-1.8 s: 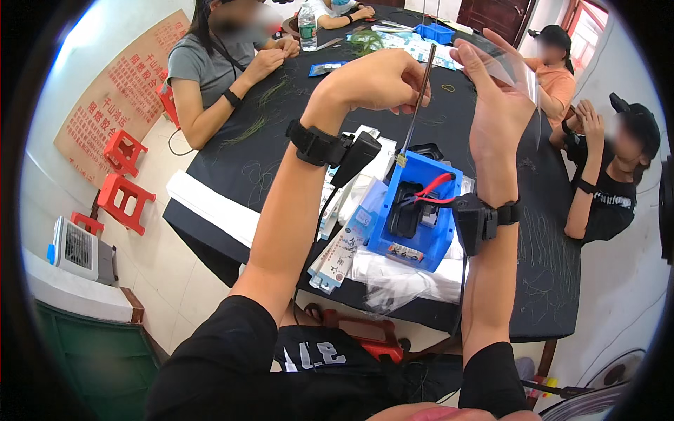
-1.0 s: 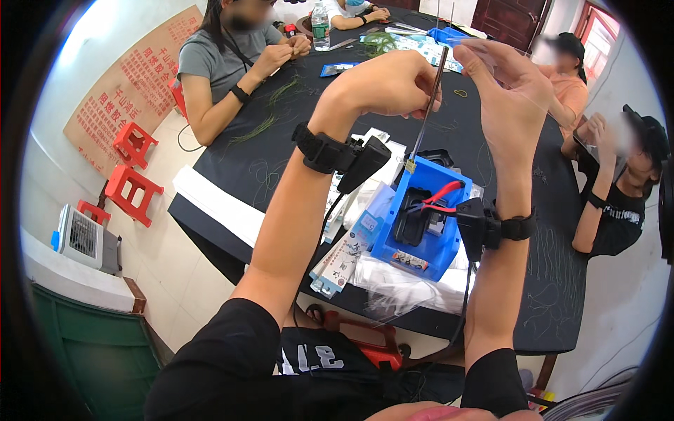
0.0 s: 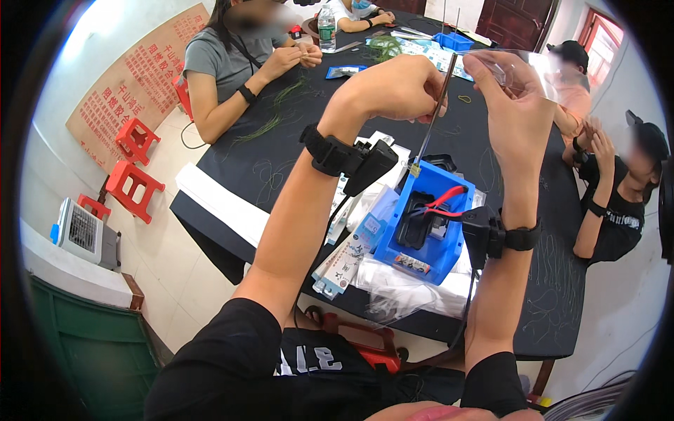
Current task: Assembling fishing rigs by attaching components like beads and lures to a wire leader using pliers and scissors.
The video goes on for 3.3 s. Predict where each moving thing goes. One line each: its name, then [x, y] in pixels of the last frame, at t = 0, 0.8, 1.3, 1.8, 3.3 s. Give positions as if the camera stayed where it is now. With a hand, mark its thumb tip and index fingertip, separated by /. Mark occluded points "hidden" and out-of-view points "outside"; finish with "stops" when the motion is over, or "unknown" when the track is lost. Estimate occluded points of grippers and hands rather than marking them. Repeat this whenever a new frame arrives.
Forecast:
clear plastic sleeve bag: [518, 76] [517, 75] [521, 74] [499, 57] [423, 110]
left hand: [434, 105]/[436, 109] [430, 103]/[436, 108] [431, 104]/[436, 109] [437, 107]/[438, 109] [443, 52]/[442, 30]
right hand: [472, 58]/[473, 57] [470, 54]/[470, 50] [464, 54]/[464, 50] [443, 64]/[448, 67] [412, 164]/[419, 166]

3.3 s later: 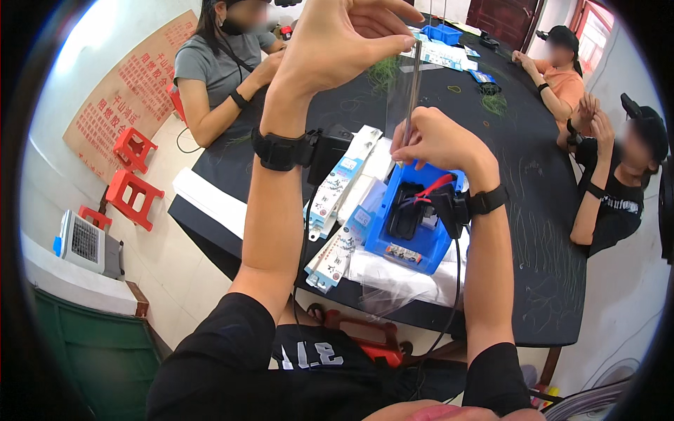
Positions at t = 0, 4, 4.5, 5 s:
clear plastic sleeve bag: [403, 100] [403, 115] [403, 115] hidden
thin green fishing leader rig: hidden [500, 247] [552, 114] [560, 72]
right hand: [398, 155]/[406, 157] [505, 248]/[507, 252] [559, 125]/[555, 125] [568, 79]/[553, 71]

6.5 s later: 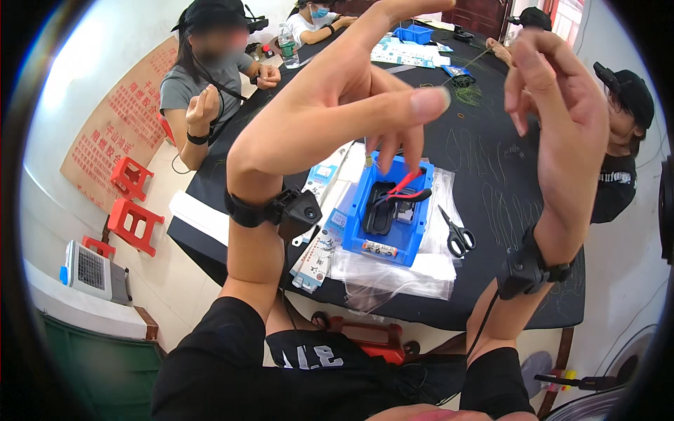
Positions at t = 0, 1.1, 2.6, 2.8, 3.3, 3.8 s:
red and black pliers: [403, 189] [403, 189] [403, 189] [403, 189] [392, 192] [452, 144]
thin green fishing leader rig: [505, 42] [449, 71] hidden hidden hidden [404, 10]
left hand: outside [422, 78]/[430, 67] [424, 39]/[433, 36] [402, 27]/[414, 22] [407, 23]/[413, 23] [389, 13]/[389, 15]
right hand: [525, 49]/[504, 42] [453, 69]/[443, 74] [424, 215]/[425, 204] [405, 205]/[398, 192] [407, 200]/[400, 180] [453, 152]/[458, 131]

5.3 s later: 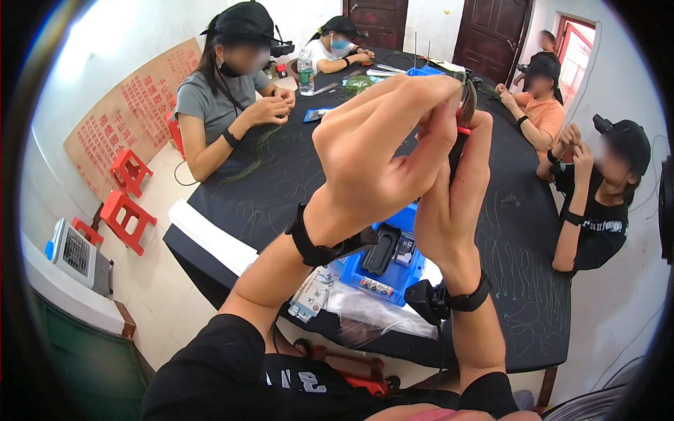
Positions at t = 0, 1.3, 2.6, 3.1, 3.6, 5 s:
thin green fishing leader rig: [462, 84] [464, 91] [444, 69] stops
left hand: [441, 105]/[451, 89] [441, 106]/[451, 97] [431, 80]/[433, 64] [430, 82]/[433, 63] [427, 84]/[435, 66] [425, 89]/[433, 71]
right hand: [433, 134]/[439, 114] [444, 130]/[446, 135] [444, 130]/[438, 132] [451, 136]/[429, 135] [450, 136]/[431, 136] [451, 162]/[431, 139]

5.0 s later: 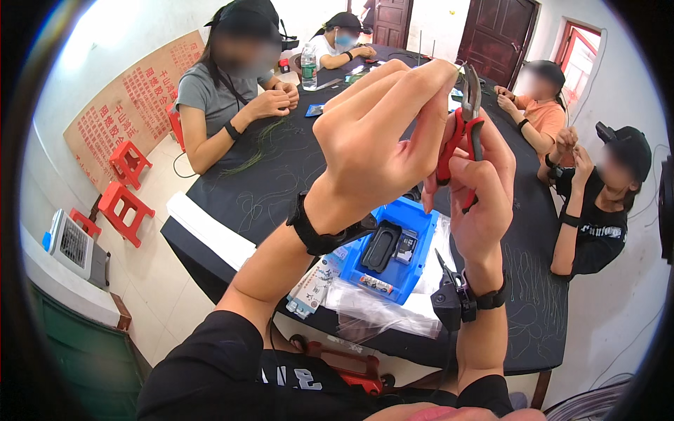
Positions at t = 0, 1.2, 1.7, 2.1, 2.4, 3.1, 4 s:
red and black pliers: [467, 122] [467, 123] [476, 120] [475, 120] [474, 120] [476, 113] [570, 140]
left hand: [436, 86]/[446, 68] [441, 92]/[453, 71] [438, 86]/[446, 66] [448, 93]/[457, 74] [448, 91]/[459, 81] [449, 91]/[457, 80] [422, 71]/[427, 60]
right hand: [459, 160]/[439, 137] [463, 134]/[432, 114] [456, 143]/[447, 129] [457, 144]/[448, 130] [469, 135]/[450, 131] [482, 127]/[455, 139] [581, 116]/[548, 139]

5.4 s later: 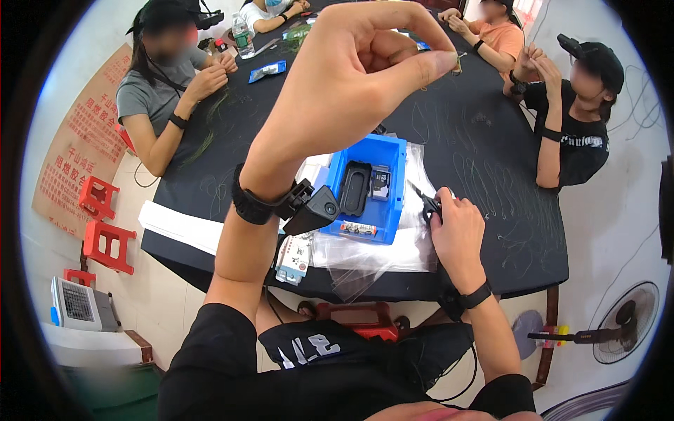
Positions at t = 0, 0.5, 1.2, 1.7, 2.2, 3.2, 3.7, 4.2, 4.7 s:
red and black pliers: [430, 205] [460, 203] [446, 189] stops
black scissors: [427, 210] [427, 210] [521, 52] [511, 34] [454, 59] [425, 80] [417, 77] stops
thin green fishing leader rig: [458, 63] [454, 42] [420, 28] [426, 36] [413, 23] [395, 26] [381, 25] stops
left hand: [446, 62]/[448, 58] [434, 47]/[435, 36] [406, 30]/[404, 30] [410, 42]/[408, 40] [397, 20]/[400, 23] [375, 17]/[380, 25] [364, 20]/[376, 30] [360, 21]/[377, 30] [361, 19]/[370, 27]
right hand: [439, 216]/[443, 201] [461, 214]/[468, 194] [432, 44]/[486, 1] [434, 22]/outside [411, 89]/[419, 55] [394, 116]/[404, 75] [397, 112]/[400, 57] [396, 105]/[399, 61] [392, 100]/[402, 65]

